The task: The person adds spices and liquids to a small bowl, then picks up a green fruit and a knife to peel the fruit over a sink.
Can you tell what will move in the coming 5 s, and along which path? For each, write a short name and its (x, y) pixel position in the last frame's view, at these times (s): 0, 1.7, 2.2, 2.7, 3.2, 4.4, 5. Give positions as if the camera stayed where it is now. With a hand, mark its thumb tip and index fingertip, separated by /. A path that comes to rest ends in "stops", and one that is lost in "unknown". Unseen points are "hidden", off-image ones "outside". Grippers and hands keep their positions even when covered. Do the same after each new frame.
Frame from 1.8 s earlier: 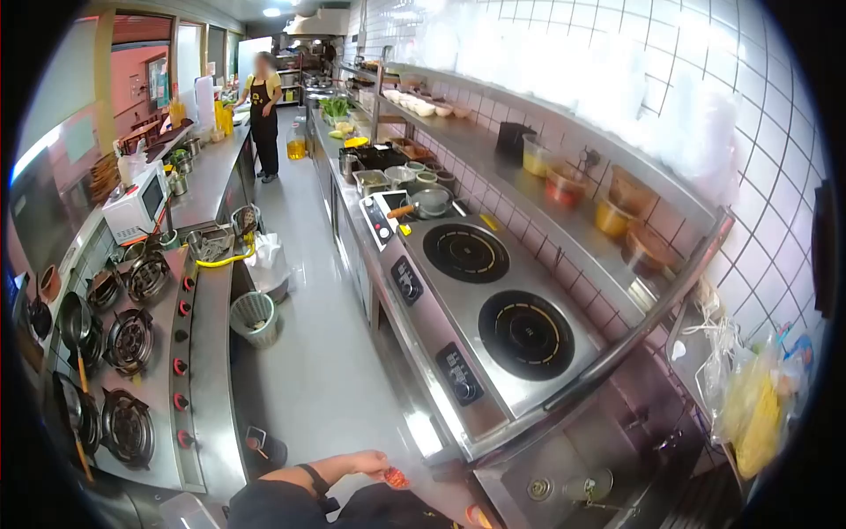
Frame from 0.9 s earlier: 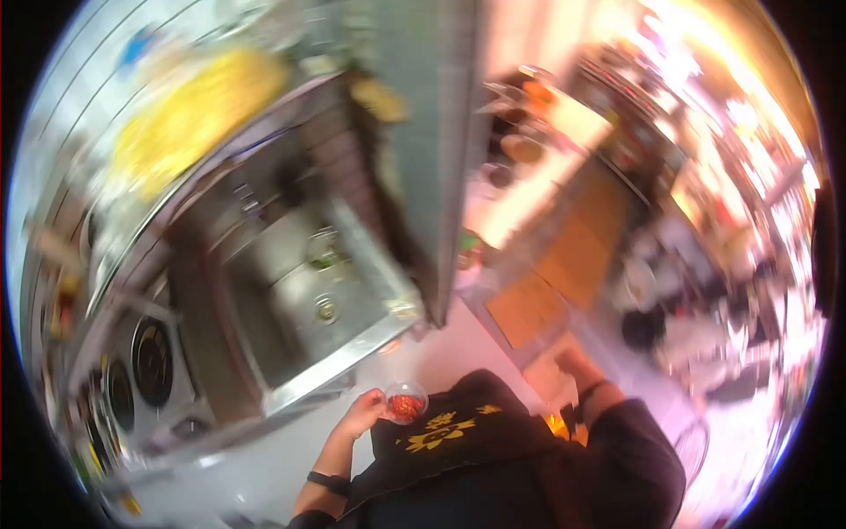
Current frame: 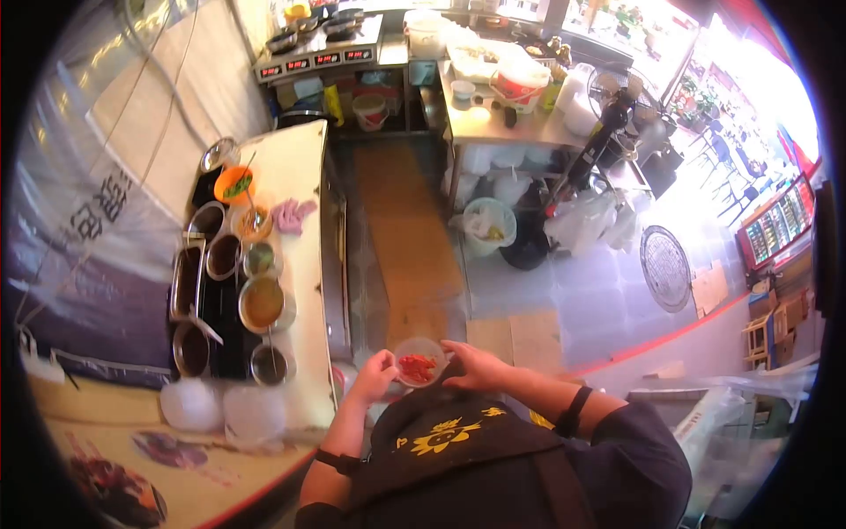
small clear plastic bowl with chili: (418, 362) (480, 122) stops
steel spice shaker: hidden (472, 18) (472, 18) (474, 19) (485, 1) (422, 56) (426, 60)
round steel shaker lid: hidden (473, 13) (473, 13) (474, 14) outside (427, 37) (431, 43)
left hand: (396, 370)/(393, 367) outside/(445, 3) (472, 8)/(464, 10) (478, 19)/(474, 13) outside (417, 36)/(436, 35) (422, 40)/(438, 44)
right hand: (449, 384)/(447, 344) (474, 93)/(494, 90) (444, 81)/(455, 83) (417, 87)/(425, 89) (459, 44)/(470, 43) (415, 53)/(433, 58) (417, 56)/(435, 62)

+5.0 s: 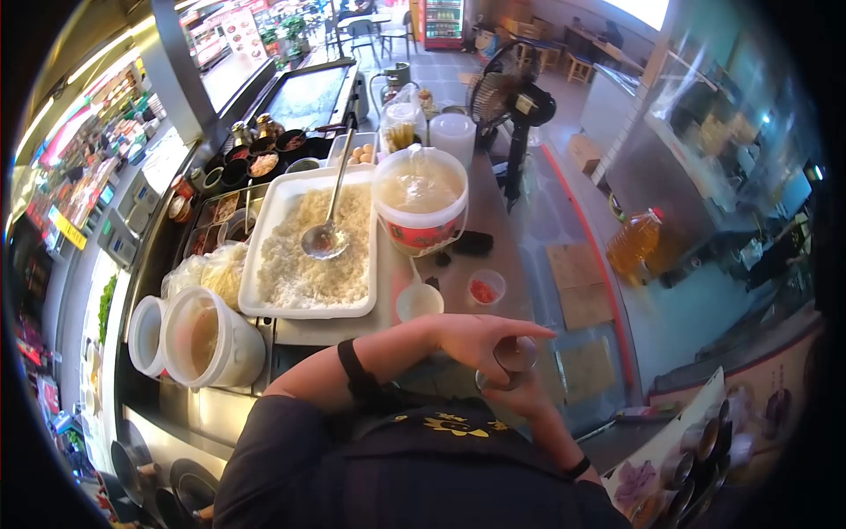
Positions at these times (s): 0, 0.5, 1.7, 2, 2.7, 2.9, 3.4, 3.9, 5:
steel spice shaker: (502, 370) (515, 351) (509, 300) (511, 286) (503, 284) (502, 285) (508, 282) (508, 286) (537, 276)
round steel shaker lid: (516, 352) (521, 337) (338, 351) (325, 364) (327, 364) (326, 366) (326, 363) (332, 360) (386, 303)
left hand: (502, 379)/(548, 330) (515, 359)/(538, 299) (320, 345)/(345, 342) (306, 359)/(332, 353) (309, 358)/(336, 354) (308, 360)/(335, 356) (307, 356)/(335, 353) (314, 354)/(341, 352) (381, 299)/(389, 299)
right hand: (484, 392)/(495, 351) (486, 353)/(507, 327) (493, 315)/(515, 286) (506, 295)/(522, 270) (510, 292)/(511, 268) (511, 292)/(510, 271) (516, 289)/(522, 267) (518, 292)/(518, 273) (520, 285)/(541, 269)

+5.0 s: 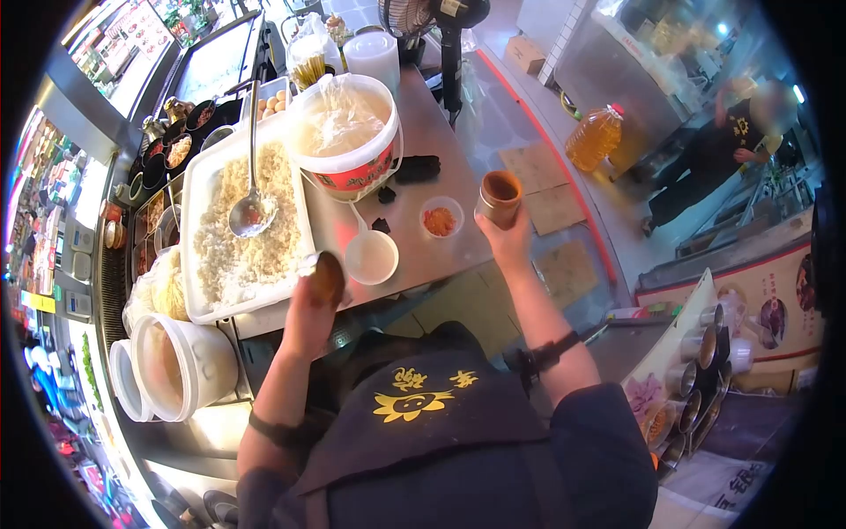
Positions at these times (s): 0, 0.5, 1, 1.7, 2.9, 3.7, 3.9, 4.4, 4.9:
steel spice shaker: (500, 198) (514, 278) (537, 280) (548, 278) (594, 383) (427, 319) (120, 255) (95, 264) hidden
round steel shaker lid: (324, 278) (499, 255) (522, 259) (529, 256) (579, 385) (368, 274) (85, 251) (86, 261) hidden
left hand: (316, 276)/(328, 269) (506, 264)/(479, 246) (511, 266)/(529, 250) (516, 264)/(538, 243) (567, 410)/(609, 365) (415, 338)/(387, 234) (102, 267)/(85, 229) (91, 256)/(78, 268) (111, 251)/(101, 256)
right hand: (481, 215)/(503, 192) (500, 290)/(531, 258) (527, 291)/(557, 261) (544, 293)/(570, 257) (607, 388)/(542, 347) (532, 281)/(458, 290) (445, 281)/(412, 284) (396, 301)/(389, 304) (402, 345)/(405, 348)

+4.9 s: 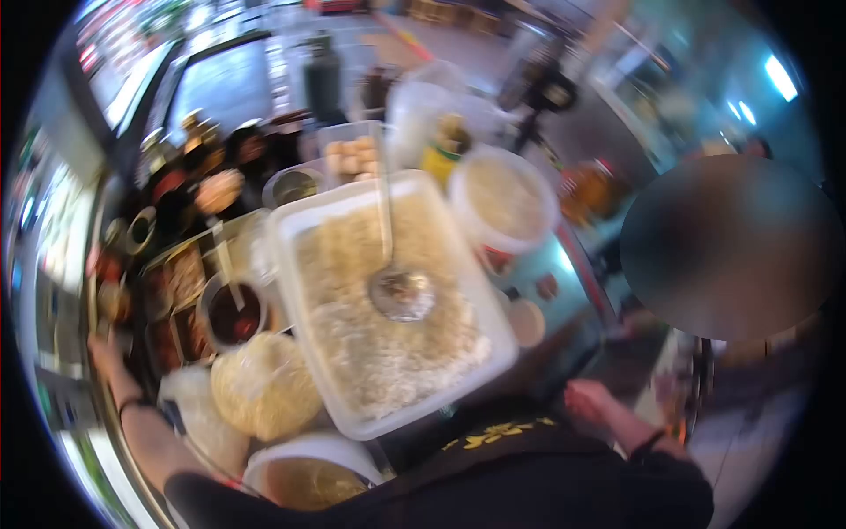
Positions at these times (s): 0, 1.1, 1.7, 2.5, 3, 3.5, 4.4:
small clear plastic bowl with chili: (546, 286) (586, 316) (633, 350) (669, 318) (688, 304) (690, 310) (684, 310)
left hand: (108, 325)/(91, 330) (577, 319)/(565, 305) (634, 343)/(633, 339) (677, 306)/(674, 309) (698, 296)/(695, 297) (698, 301)/(697, 306) (693, 302)/(691, 306)
right hand: (576, 383)/(569, 386) (604, 326)/(603, 317) (656, 357)/(652, 349) (693, 327)/(690, 327) (720, 370)/(719, 374) (710, 349)/(707, 353) (691, 371)/(688, 372)

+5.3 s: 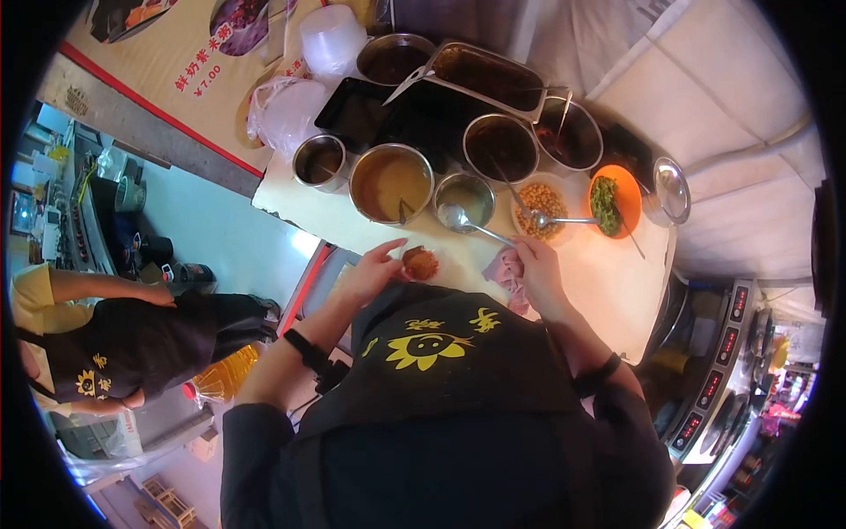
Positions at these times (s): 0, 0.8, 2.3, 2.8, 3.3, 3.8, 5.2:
small clear plastic bowl with chili: (420, 263) (424, 248) (420, 256) (325, 268) (284, 242) (298, 200) (324, 120)
long-handled steel ladle: (418, 75) (418, 75) (418, 75) (418, 76) (392, 82) (420, 81) (373, 97)
left hand: (400, 266)/(405, 243) (405, 255)/(410, 230) (400, 260)/(406, 235) (308, 286)/(305, 258) (266, 259)/(264, 238) (277, 221)/(275, 198) (304, 137)/(303, 121)
right hand: (519, 245)/(510, 242) (508, 229)/(498, 217) (511, 240)/(506, 226) (425, 75)/(424, 67) (360, 79)/(364, 81) (374, 90)/(372, 93) (386, 104)/(376, 93)

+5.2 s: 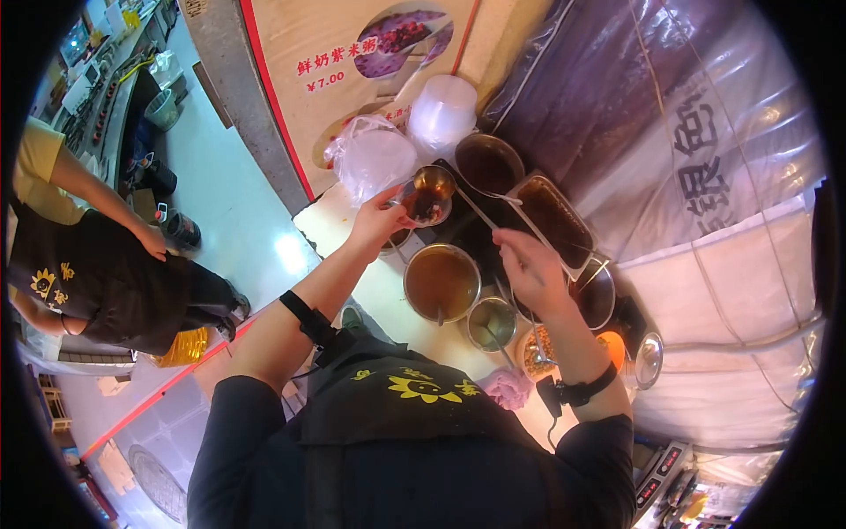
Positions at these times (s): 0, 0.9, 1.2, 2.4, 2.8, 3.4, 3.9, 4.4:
small clear plastic bowl with chili: (424, 204) (399, 201) (402, 205) (287, 317) (354, 269) (416, 218) (387, 221) (227, 338)
long-handled steel ladle: (478, 212) (473, 218) (483, 206) (459, 235) (465, 212) (469, 222) (482, 217) hidden
left hand: (402, 211)/(401, 190) (378, 210)/(374, 187) (383, 214)/(378, 191) (273, 342)/(257, 312) (332, 288)/(326, 258) (398, 230)/(394, 208) (371, 241)/(360, 212) (217, 364)/(203, 338)
right hand: (506, 245)/(502, 230) (479, 232)/(476, 220) (498, 218)/(492, 210) (464, 240)/(458, 231) (486, 215)/(481, 209) (507, 233)/(500, 224) (498, 252)/(496, 237) (465, 240)/(462, 230)

